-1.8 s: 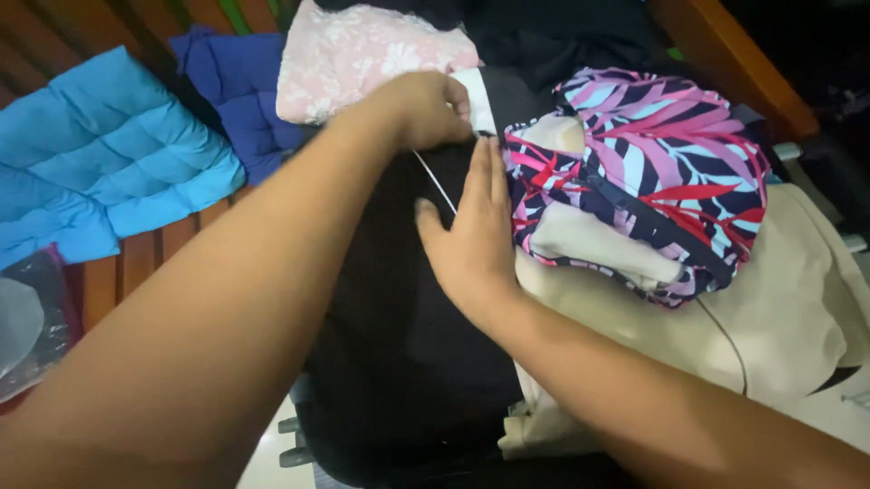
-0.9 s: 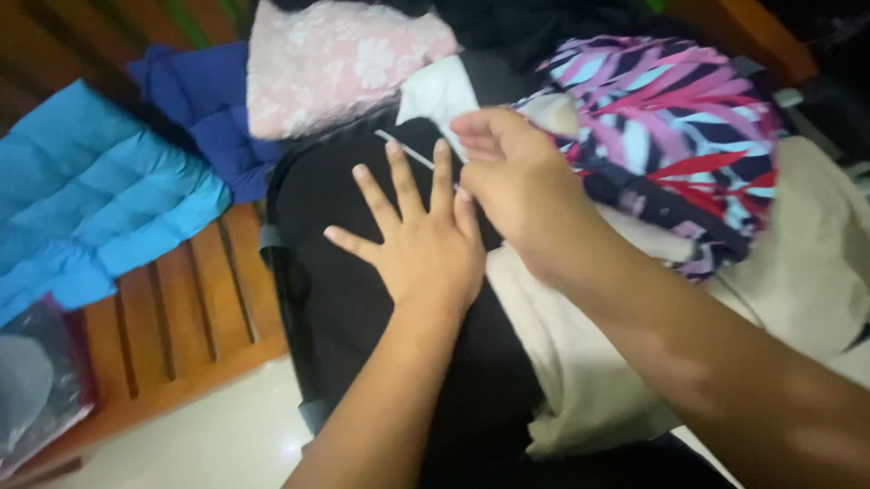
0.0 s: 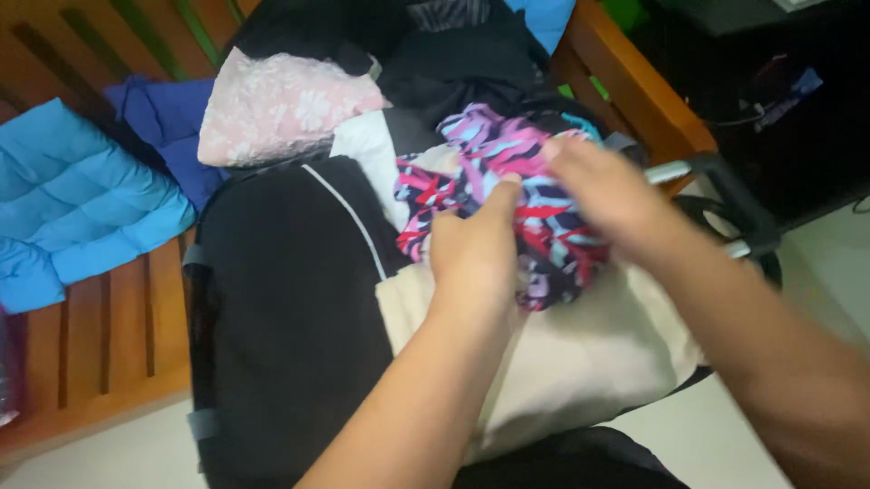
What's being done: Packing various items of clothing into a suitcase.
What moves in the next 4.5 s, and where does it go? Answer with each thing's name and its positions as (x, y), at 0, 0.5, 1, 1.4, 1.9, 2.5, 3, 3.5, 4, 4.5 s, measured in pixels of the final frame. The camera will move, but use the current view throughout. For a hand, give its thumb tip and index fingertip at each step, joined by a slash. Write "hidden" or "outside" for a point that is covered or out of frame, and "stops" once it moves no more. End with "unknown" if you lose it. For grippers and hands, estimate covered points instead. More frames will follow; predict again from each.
pink and navy leaf-print garment: (523, 201) (536, 212) (526, 250) (526, 75) (518, 155) (529, 148) (550, 180) (537, 152) (560, 149) (630, 131)
folded dark navy garment: (462, 65) (462, 65) (462, 65) (462, 65) (462, 65) (462, 65) (462, 65) (462, 65) (462, 65) (440, 73)
left hand: (509, 178)/(462, 203) (533, 196)/(521, 170) (466, 244)/(450, 258) (418, 9)/(426, 42) (448, 121)/(395, 145) (496, 109)/(430, 108) (528, 132)/(502, 132) (472, 94)/(460, 79) (477, 108)/(464, 115) (533, 14)/(497, 4)
right hand: (552, 154)/(542, 153) (611, 111)/(569, 119) (541, 184)/(532, 210) outside (547, 124)/(531, 152) (553, 109)/(566, 59) (533, 117)/(514, 153) (561, 153)/(583, 129) (583, 123)/(556, 140) (503, 175)/(509, 126)

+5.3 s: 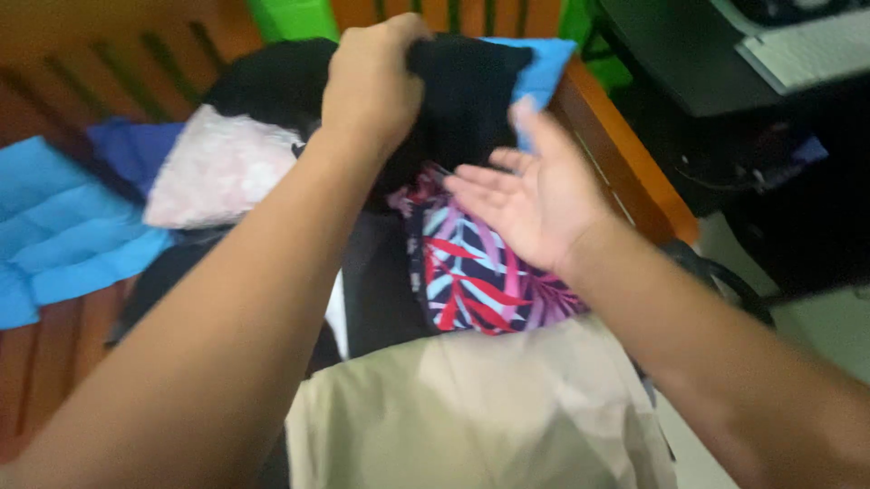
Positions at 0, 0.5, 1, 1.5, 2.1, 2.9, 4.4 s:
folded dark navy garment: (449, 102) (349, 260) (276, 318) outside (225, 369) (293, 347) (489, 375)
left hand: (405, 70)/(428, 33) (362, 432)/(389, 383) (363, 480)/(372, 443) outside/(191, 430) (152, 333)/(167, 292) (188, 297)/(262, 271) (480, 312)/(442, 232)
right hand: (535, 82)/(493, 127) (486, 229)/(390, 222) (412, 257)/(353, 254) (198, 144)/(118, 113) (340, 304)/(292, 293) (433, 238)/(360, 233) (524, 359)/(522, 278)

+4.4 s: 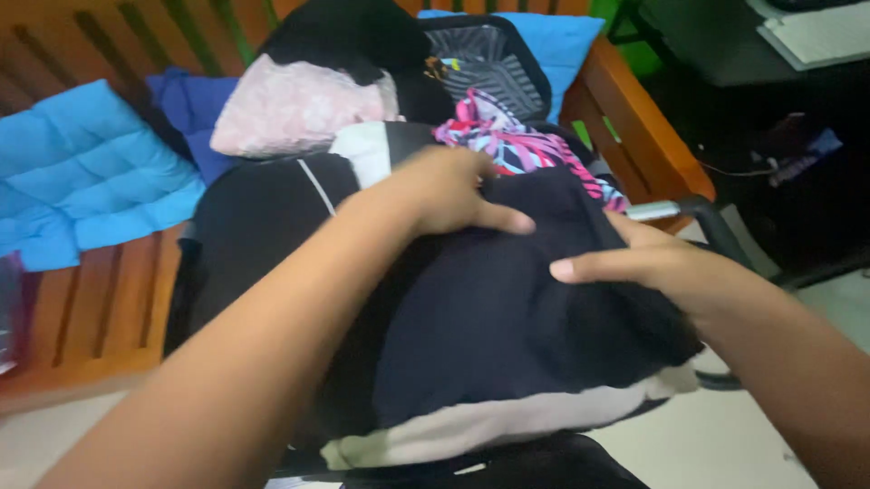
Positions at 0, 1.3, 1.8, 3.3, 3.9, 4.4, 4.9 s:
folded dark navy garment: (523, 299) (470, 306) (476, 316) (496, 328) (486, 347) stops
black knit garment: (347, 38) (347, 38) (347, 38) (347, 38) (347, 38) (365, 55) (383, 72)
left hand: (522, 233)/(487, 174) (362, 289)/(383, 308) (402, 269)/(330, 243) (527, 398)/(484, 271) (414, 131)/(411, 132) unknown
right hand: (559, 271)/(555, 222) (544, 261)/(560, 250) (552, 260)/(572, 256) (554, 332)/(520, 270) (454, 185)/(460, 139) (454, 209)/(459, 165) (461, 209)/(467, 163)

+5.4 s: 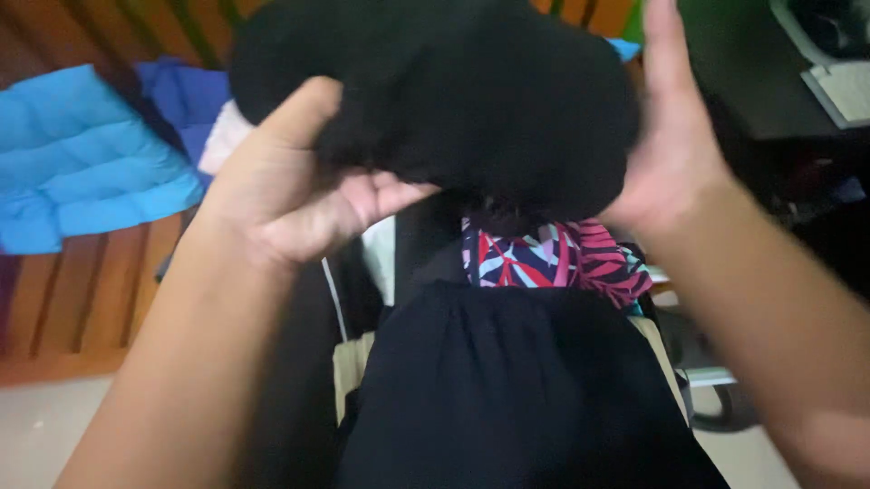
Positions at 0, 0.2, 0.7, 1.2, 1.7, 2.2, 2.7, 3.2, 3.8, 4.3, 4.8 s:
black knit garment: (435, 102) (436, 90) (421, 214) (404, 89) (409, 197) (423, 220) (403, 215) (429, 229) (416, 214) (408, 207) (408, 206)
left hand: (325, 74)/(390, 58) (348, 138)/(389, 111) (354, 181)/(367, 213) (328, 88)/outside (333, 202)/(336, 176) (458, 254)/(410, 148) (463, 322)/(425, 170) (451, 321)/(442, 180) (451, 313)/(454, 177) (439, 309)/(493, 306) (451, 313)/(492, 312)
right hand: outside/(517, 47) (605, 4)/(568, 3) (463, 200)/(446, 166) (480, 86)/outside (461, 193)/(433, 183) (447, 191)/(477, 141) (434, 178)/(450, 128) outside/(408, 385) outside/(412, 403) outside/(410, 402) outside/(409, 418)

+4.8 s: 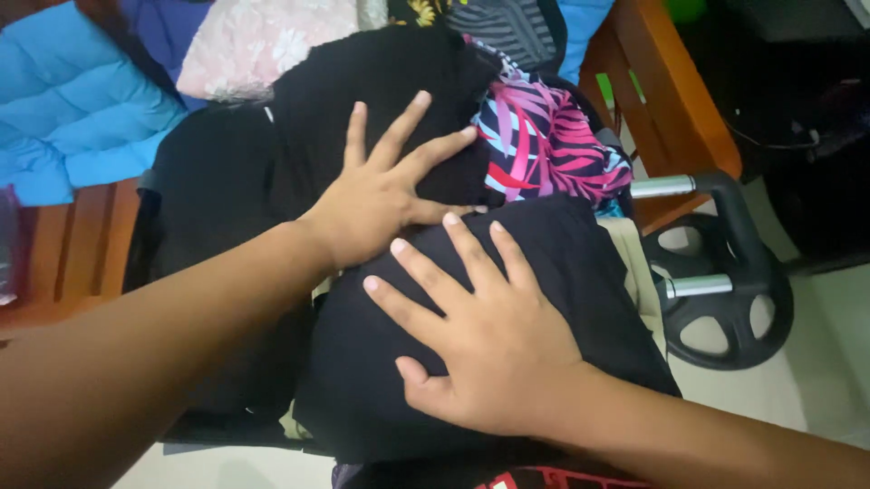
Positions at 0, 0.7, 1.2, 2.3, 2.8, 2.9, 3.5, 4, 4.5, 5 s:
black knit garment: (385, 122) (372, 122) (414, 140) (393, 139) (385, 155) (386, 142) (397, 166) (432, 122) stops
pink floral lace garment: (258, 43) (258, 43) (258, 43) (258, 43) (258, 43) (258, 43) (258, 43) (290, 28) (292, 29) outside
left hand: (427, 221)/(467, 220) (414, 222)/(433, 219) unknown
right hand: (406, 371)/(373, 288) (406, 378)/(379, 297) (475, 73)/(479, 65) (406, 64)/(446, 91) (440, 85)/(477, 78) (438, 75)/(471, 47) (388, 118)/(388, 80) (385, 114)/(390, 63) (387, 121)/(391, 67) (390, 122)/(395, 71)

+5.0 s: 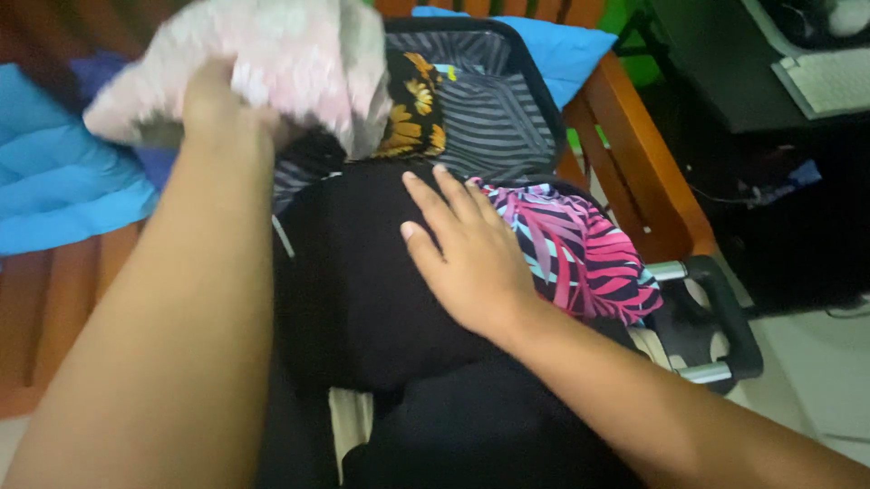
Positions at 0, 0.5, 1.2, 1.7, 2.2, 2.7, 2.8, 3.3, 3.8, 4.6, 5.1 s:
pink floral lace garment: (252, 68) (204, 52) outside outside outside outside outside outside outside outside outside
left hand: (236, 47)/(269, 30) outside outside outside outside (119, 318)/(82, 214) (160, 331)/(162, 228) (217, 330)/(197, 279) (189, 280)/(160, 231) outside outside/(30, 467)
right hand: (409, 232)/(414, 176) (393, 204)/(253, 290) (348, 358)/(310, 337) outside/(224, 395) (192, 345)/(222, 320) (152, 280)/(177, 168) (157, 296)/(178, 218) (217, 302)/(271, 264) (222, 260)/(260, 245) (123, 453)/(180, 333) (25, 413)/(65, 378)

